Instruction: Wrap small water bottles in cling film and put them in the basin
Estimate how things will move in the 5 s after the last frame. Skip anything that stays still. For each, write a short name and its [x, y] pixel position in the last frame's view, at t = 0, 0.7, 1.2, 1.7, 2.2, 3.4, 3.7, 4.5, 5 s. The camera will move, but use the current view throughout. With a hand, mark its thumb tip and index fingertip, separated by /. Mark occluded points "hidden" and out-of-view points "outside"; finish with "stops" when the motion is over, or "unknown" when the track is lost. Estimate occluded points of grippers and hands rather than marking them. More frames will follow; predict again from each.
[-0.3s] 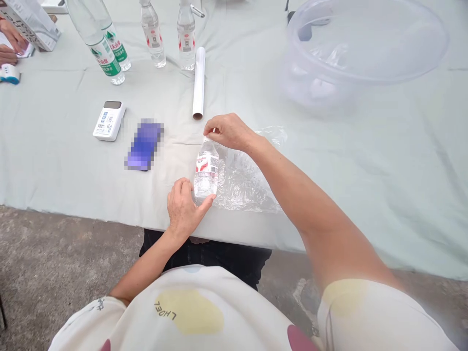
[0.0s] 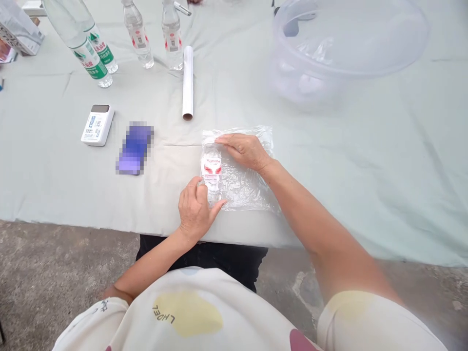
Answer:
small clear water bottle with red and white label: [211, 171] [246, 159] [259, 165] [274, 166] [298, 177] [296, 166] [262, 145] [198, 49] [199, 45]
sheet of clear cling film: [240, 172] [269, 168] [278, 171] [279, 163] [300, 173] [296, 166] [262, 145] [198, 49] [199, 45]
left hand: [227, 198]/[208, 191] [269, 204]/[248, 198] [276, 209]/[270, 195] [296, 226]/[295, 203] [323, 267]/[314, 253] [270, 185]/[267, 172] [232, 177]/[246, 151] [229, 153]/[235, 147] [231, 153]/[236, 146]
right hand: [224, 145]/[213, 148] [301, 143]/[288, 138] [291, 145]/[276, 153] [311, 129]/[301, 120] [311, 149]/[294, 146] [345, 145]/[334, 147] [290, 112]/[293, 118] [193, 37]/[201, 24] unknown

